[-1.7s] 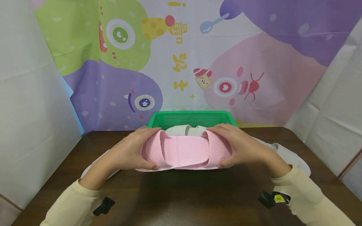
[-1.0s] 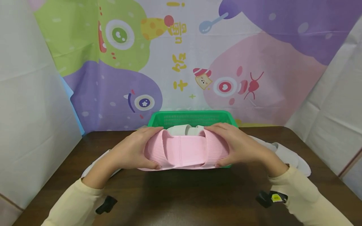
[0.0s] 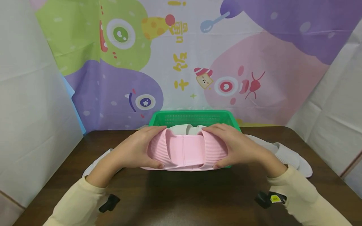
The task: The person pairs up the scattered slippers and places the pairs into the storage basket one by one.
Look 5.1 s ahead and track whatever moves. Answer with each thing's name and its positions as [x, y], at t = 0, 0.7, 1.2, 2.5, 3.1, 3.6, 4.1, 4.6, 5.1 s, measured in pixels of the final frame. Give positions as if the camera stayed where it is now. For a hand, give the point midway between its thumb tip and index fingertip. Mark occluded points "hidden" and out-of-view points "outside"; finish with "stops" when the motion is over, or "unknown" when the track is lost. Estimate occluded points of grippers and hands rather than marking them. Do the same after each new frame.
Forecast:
left hand: [165, 144] [166, 144] [168, 144] [172, 145] [169, 143] [154, 145] [155, 150] [156, 146] [150, 144]
right hand: [204, 146] [203, 146] [202, 146] [198, 147] [201, 149] [204, 149] [202, 150] [204, 149] [212, 142]

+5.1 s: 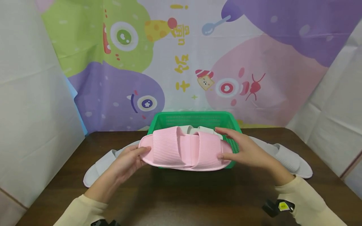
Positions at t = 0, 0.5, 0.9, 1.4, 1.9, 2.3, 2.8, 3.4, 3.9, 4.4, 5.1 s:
pair of pink slippers: [186, 150] [183, 149] [184, 149] [184, 148] [186, 149] [188, 150] [189, 150] [187, 144] [189, 139] [191, 134] [193, 129]
left hand: [152, 144] [150, 143] [149, 143] [149, 143] [151, 144] [155, 145] [156, 145] [152, 139] [145, 134] [139, 135] [146, 139]
right hand: [213, 142] [219, 138] [219, 141] [217, 142] [218, 140] [218, 141] [217, 142] [215, 136] [217, 129] [217, 125] [216, 116]

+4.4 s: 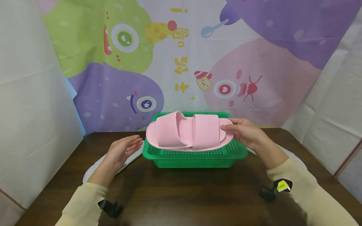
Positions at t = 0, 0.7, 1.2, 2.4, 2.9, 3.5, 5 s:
pair of pink slippers: [190, 133] [192, 129] [192, 129] [189, 141] [192, 143] [193, 146] [193, 149]
left hand: [139, 134] [146, 139] [149, 143] [148, 142] stops
right hand: [216, 124] [215, 116] [212, 114] [202, 128] [209, 135] [213, 139] [219, 134]

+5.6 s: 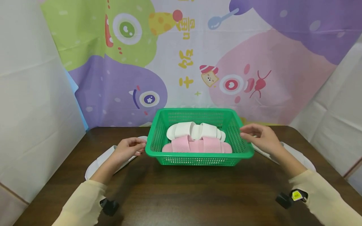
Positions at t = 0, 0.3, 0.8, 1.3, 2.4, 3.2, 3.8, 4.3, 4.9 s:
light gray slipper: [110, 156] [110, 156] [110, 156] [120, 157] [119, 158] [120, 157] [118, 161] stops
left hand: [146, 142] [142, 144] [133, 145] [125, 149] [120, 153] [120, 154] [118, 158] stops
right hand: [236, 131] [244, 131] [259, 133] [267, 138] [276, 149] [277, 150] stops

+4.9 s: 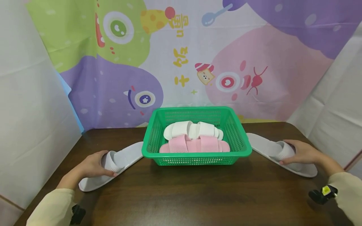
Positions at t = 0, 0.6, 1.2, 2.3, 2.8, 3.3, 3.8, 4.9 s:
light gray slipper: [112, 165] [109, 166] [108, 162] [107, 155] [109, 152] [112, 151] [115, 149] [121, 146]
light gray slipper: [282, 154] [285, 153] [287, 149] [281, 138] [275, 135] [269, 134] [263, 134] [254, 133]
left hand: [114, 161] [110, 160] [106, 158] [105, 152] [107, 150] [110, 149] [113, 146] [120, 145]
right hand: [275, 149] [280, 148] [283, 145] [280, 137] [274, 134] [267, 134] [263, 133] [254, 133]

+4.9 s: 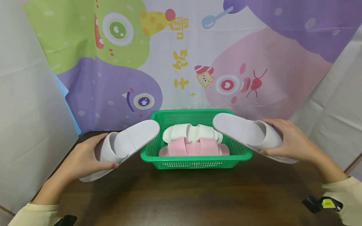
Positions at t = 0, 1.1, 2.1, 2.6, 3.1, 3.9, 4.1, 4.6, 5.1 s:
light gray slipper: [119, 149] [130, 147] [141, 145] [142, 144] [145, 146] [147, 146] stops
light gray slipper: [255, 136] [245, 137] [238, 138] [236, 138] [237, 136] [233, 142] [233, 142] [229, 142] [229, 142]
left hand: [118, 148] [126, 147] [134, 145] [136, 145] stops
right hand: [254, 136] [247, 136] [241, 138] [239, 137] [241, 135] [238, 141] [238, 140] [236, 140] [234, 141]

